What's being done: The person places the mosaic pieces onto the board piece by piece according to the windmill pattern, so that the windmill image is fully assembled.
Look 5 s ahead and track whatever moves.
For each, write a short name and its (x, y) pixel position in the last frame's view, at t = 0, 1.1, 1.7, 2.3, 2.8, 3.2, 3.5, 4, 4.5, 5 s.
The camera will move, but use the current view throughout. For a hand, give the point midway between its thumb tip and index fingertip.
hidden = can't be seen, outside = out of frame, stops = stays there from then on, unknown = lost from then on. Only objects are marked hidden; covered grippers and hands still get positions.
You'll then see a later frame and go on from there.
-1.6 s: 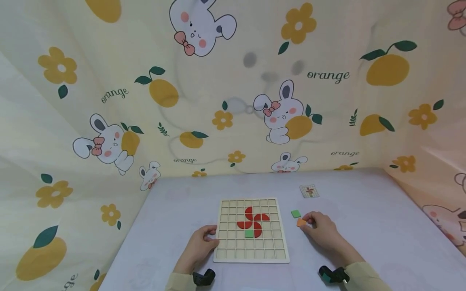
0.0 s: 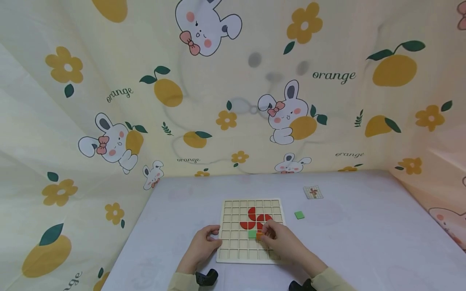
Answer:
orange square mosaic tile: (260, 236) (253, 243) stops
right hand: (266, 236) (257, 243) (256, 244) (268, 232) (301, 213) (302, 214) (303, 214) (303, 214) (303, 216) (303, 218)

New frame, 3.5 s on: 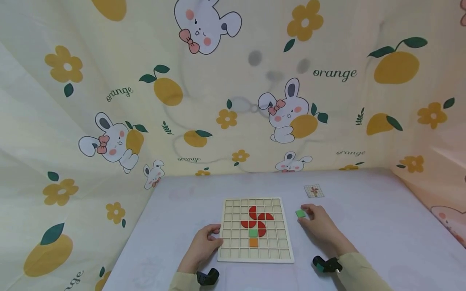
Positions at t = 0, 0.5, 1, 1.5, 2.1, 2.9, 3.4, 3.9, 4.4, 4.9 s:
green square mosaic tile: (301, 213) (301, 214) (301, 215) (300, 216) (295, 222) (258, 247) (254, 253) stops
right hand: (304, 213) (304, 213) (304, 215) (304, 217) (302, 221) (263, 245) (259, 252) stops

